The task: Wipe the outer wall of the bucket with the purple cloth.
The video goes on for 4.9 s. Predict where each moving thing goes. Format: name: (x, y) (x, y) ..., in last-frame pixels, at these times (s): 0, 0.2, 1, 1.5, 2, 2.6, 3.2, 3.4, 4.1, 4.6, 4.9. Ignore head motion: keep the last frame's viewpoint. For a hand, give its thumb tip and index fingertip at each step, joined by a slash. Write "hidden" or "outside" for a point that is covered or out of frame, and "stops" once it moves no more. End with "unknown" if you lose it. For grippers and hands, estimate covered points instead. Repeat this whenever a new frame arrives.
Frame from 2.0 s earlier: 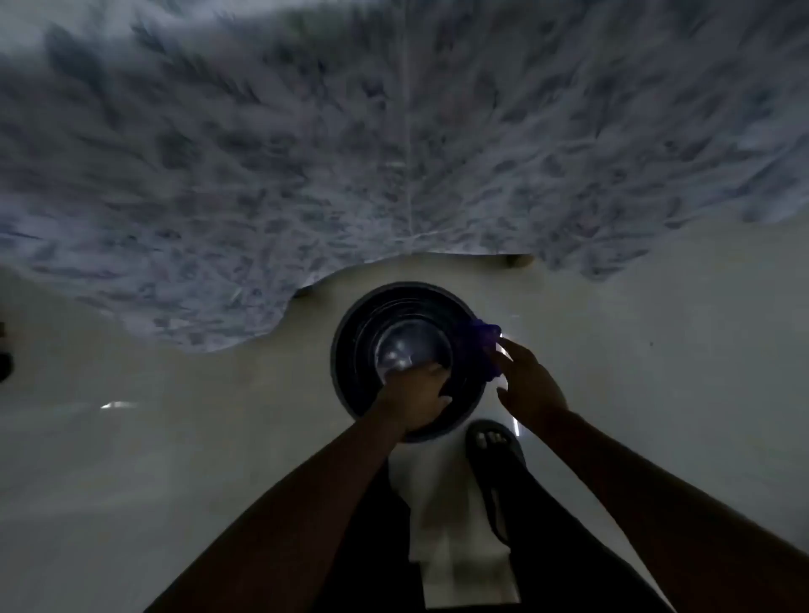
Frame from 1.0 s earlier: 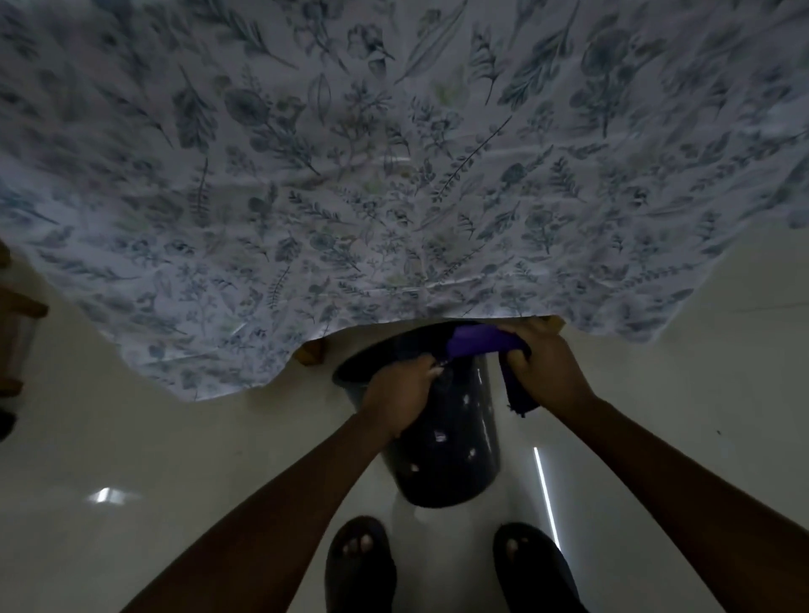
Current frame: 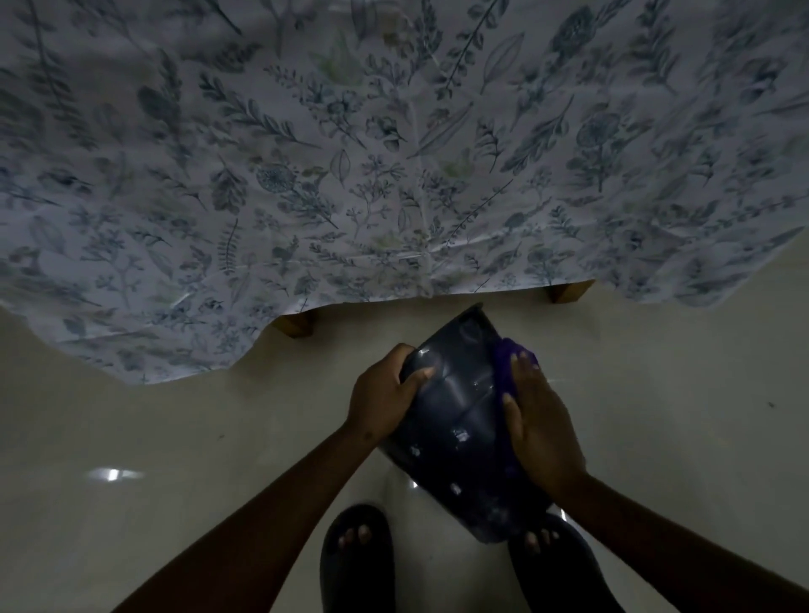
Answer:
black plastic bucket: (465, 427) (470, 430) (472, 426) (470, 419) (466, 427) (471, 414) (472, 410) (470, 416) (474, 394) (470, 386) (471, 393)
purple cloth: (513, 386) (483, 385) (503, 383) (500, 381) (505, 397) (507, 385) (486, 377) (504, 380) (485, 392) (489, 393) (511, 363)
left hand: (431, 366)/(424, 361) (420, 376)/(413, 370) (425, 365)/(418, 357) (425, 349)/(424, 345) (421, 350)/(421, 357) (432, 356)/(430, 346) (432, 346)/(432, 336) (426, 353)/(427, 345) (434, 359)/(424, 343) (427, 359)/(419, 342) (427, 359)/(417, 344)
right hand: (506, 395)/(518, 358) (463, 416)/(463, 369) (482, 408)/(496, 360) (488, 396)/(502, 353) (496, 415)/(501, 375) (487, 402)/(494, 362) (462, 403)/(463, 359) (499, 353)/(503, 337) (445, 412)/(458, 363) (452, 416)/(457, 368) (485, 362)/(501, 331)

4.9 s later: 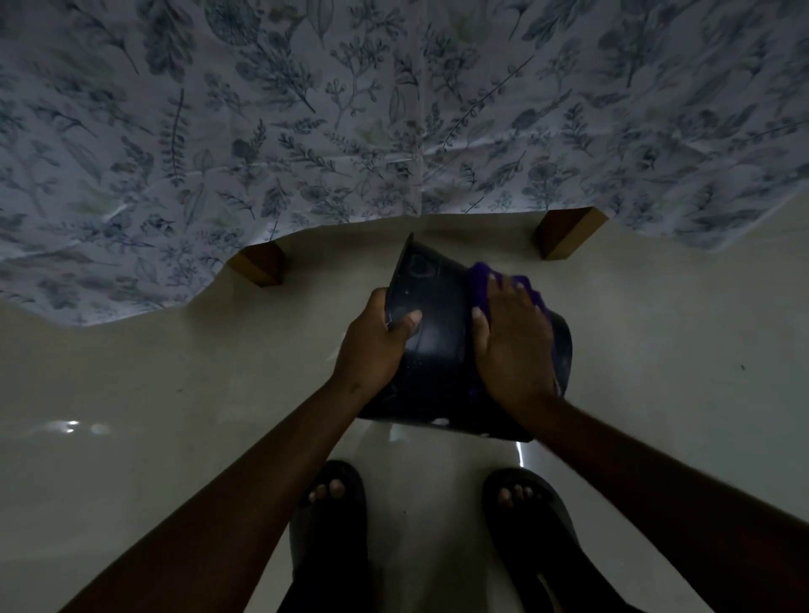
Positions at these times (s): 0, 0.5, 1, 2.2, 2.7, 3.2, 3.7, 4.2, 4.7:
black plastic bucket: (461, 346) (431, 366) (430, 365) (439, 351) (441, 354) (442, 356) (438, 363) (438, 358) (438, 368)
purple cloth: (506, 316) (480, 347) (478, 341) (481, 352) (457, 347) (472, 366) (466, 361) (450, 372) (445, 344)
left hand: (416, 307)/(405, 291) (393, 320)/(384, 305) (388, 313)/(382, 295) (393, 299)/(383, 277) (387, 302)/(380, 285) (388, 292)/(388, 278) (388, 292)/(391, 279) (383, 286)/(390, 279) (376, 298)/(383, 293)
right hand: (479, 313)/(496, 281) (476, 319)/(481, 295) (473, 313)/(476, 295) (442, 372)/(448, 323) (423, 373)/(419, 324) (437, 395)/(431, 346) (431, 379)/(426, 331) (422, 412)/(405, 367) (417, 350)/(417, 307)

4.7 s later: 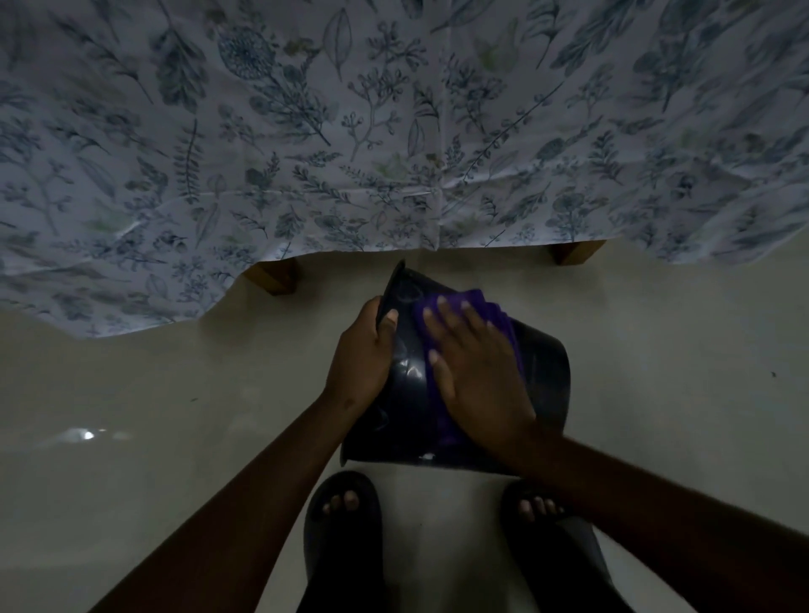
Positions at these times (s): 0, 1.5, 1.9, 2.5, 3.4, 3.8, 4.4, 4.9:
purple cloth: (463, 351) (463, 365) (487, 330) (493, 336) (479, 340) (485, 361) (465, 354) (468, 361)
left hand: (390, 305)/(398, 300) (396, 289)/(402, 287) (397, 310)/(391, 302) (397, 297)/(392, 296) (404, 296)/(403, 292) (401, 301)/(396, 292) stops
right hand: (434, 358)/(432, 314) (414, 397)/(421, 341) (477, 299)/(473, 295) (476, 311)/(474, 293) (450, 343)/(444, 307) (446, 381)/(446, 332) (422, 363)/(421, 320) (423, 371)/(432, 322)

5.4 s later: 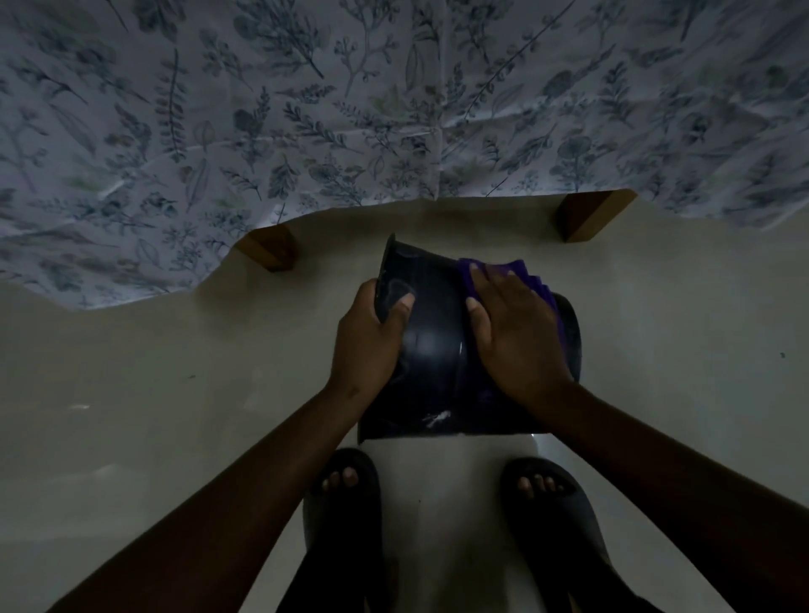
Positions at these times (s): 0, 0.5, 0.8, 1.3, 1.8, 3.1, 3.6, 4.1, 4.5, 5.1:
purple cloth: (506, 313) (512, 301) (481, 344) (487, 357) (494, 333) (508, 331) (503, 302) (501, 307) (493, 320) (490, 306)
left hand: (407, 292)/(398, 283) (397, 274)/(399, 271) (399, 266)/(400, 260) (401, 258)/(403, 256) (405, 255)/(405, 255) (418, 264)/(411, 262) (418, 286)/(414, 280) (425, 268)/(421, 267) (433, 253)/(426, 253) (418, 269)/(418, 266)
right hand: (473, 301)/(479, 268) (487, 265)/(483, 256) (440, 370)/(437, 317) (447, 395)/(438, 345) (455, 348)/(460, 300) (479, 328)/(483, 289) (493, 271)/(505, 247) (480, 284)/(481, 253) (454, 328)/(448, 286) (468, 285)/(465, 251)

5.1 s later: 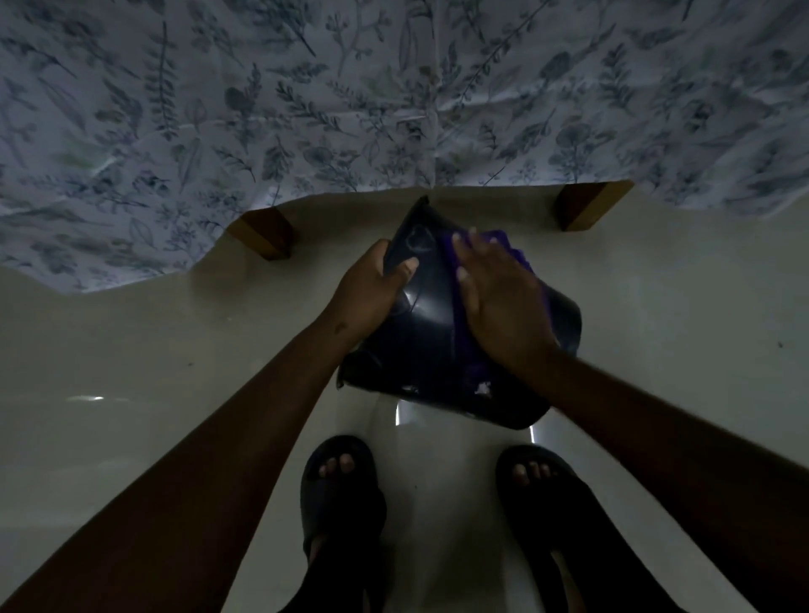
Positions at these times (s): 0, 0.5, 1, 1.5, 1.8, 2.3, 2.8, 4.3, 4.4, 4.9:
black plastic bucket: (456, 320) (455, 323) (457, 320) (455, 325) (453, 339) (456, 333) (455, 334) (458, 310) (458, 320) (455, 323)
purple cloth: (485, 293) (483, 288) (478, 290) (484, 296) (495, 302) (489, 293) (481, 296) (473, 317) (489, 289) (484, 290)
left hand: (414, 256)/(413, 252) (415, 254)/(412, 254) (426, 239)/(421, 236) (428, 242)/(421, 241) (408, 289)/(399, 283) (420, 247)/(405, 252) (419, 244)/(408, 249) (421, 248)/(421, 230) (420, 250)/(419, 231) (419, 248)/(415, 235)
right hand: (464, 272)/(461, 237) (469, 255)/(464, 227) (458, 281)/(453, 241) (448, 311)/(449, 265) (494, 258)/(481, 253) (481, 251)/(477, 238) (460, 264)/(462, 240) (440, 336)/(431, 291) (466, 275)/(464, 242) (460, 273)/(456, 242)

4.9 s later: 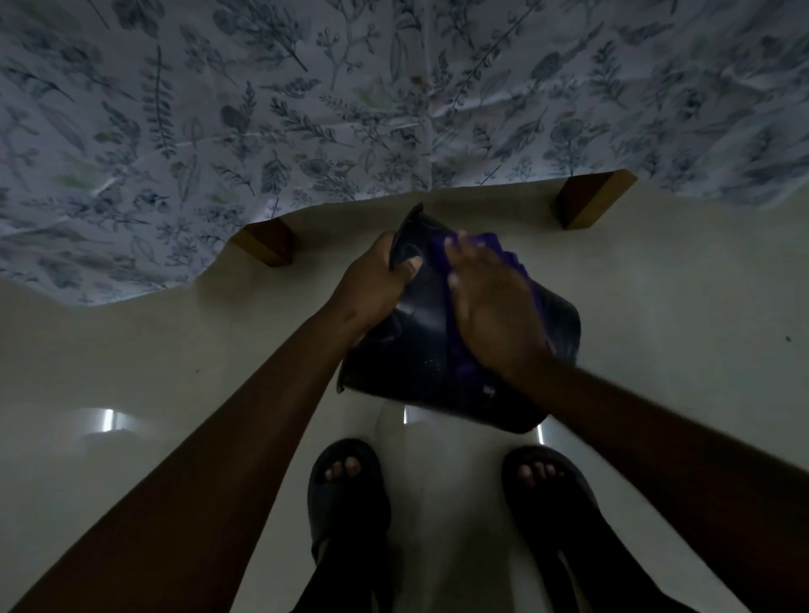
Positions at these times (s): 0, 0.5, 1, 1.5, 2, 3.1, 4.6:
black plastic bucket: (455, 326) (446, 349) (452, 346) (458, 334) (458, 329) (459, 317) (437, 326)
purple cloth: (483, 293) (477, 311) (492, 325) (486, 331) (482, 344) (501, 315) (513, 322)
left hand: (417, 253)/(413, 240) (420, 259)/(416, 249) (415, 252)/(413, 245) (410, 252)/(406, 265) (411, 242)/(409, 256) (407, 246)/(405, 259) (419, 274)/(420, 286)
right hand: (458, 277)/(454, 246) (444, 302)/(442, 267) (450, 320)/(450, 281) (440, 353)/(436, 305) (435, 368)/(432, 316) (460, 328)/(460, 285) (487, 246)/(491, 263)

